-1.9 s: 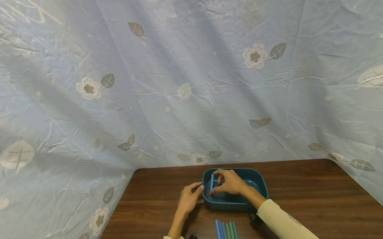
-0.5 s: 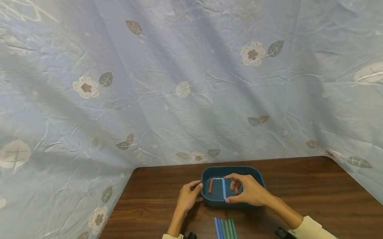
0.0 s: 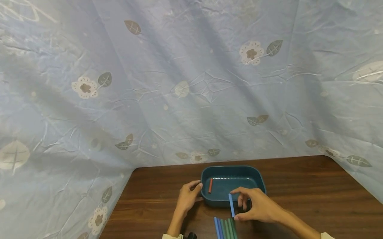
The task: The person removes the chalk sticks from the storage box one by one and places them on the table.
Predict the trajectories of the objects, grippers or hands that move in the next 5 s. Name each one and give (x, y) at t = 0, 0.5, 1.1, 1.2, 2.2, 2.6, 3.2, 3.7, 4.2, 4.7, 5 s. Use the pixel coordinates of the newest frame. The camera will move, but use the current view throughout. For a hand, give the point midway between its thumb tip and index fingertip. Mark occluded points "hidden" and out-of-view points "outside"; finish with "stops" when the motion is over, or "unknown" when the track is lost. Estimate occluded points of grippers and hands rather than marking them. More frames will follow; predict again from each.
light blue chalk stick: (232, 205) (236, 219) (238, 227) stops
right hand: (231, 203) (236, 216) (237, 224) (237, 225) (234, 224) (230, 216) (219, 198) (217, 183) (215, 180) (212, 180) (212, 181)

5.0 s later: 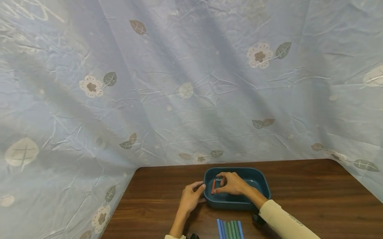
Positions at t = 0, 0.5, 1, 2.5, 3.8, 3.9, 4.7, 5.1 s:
orange-red chalk stick: (214, 187) (214, 186) (214, 187) (219, 181) (235, 191) (235, 192) (244, 214) (245, 225)
right hand: (215, 183) (213, 184) (213, 185) (218, 181) (233, 190) (233, 192) (242, 211) (244, 221)

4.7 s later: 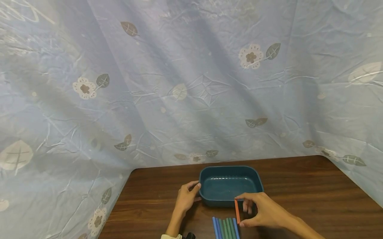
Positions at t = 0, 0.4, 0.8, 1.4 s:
orange-red chalk stick: (238, 212) (239, 223) (240, 225) (239, 227)
right hand: (236, 209) (238, 219) (238, 222) (237, 224)

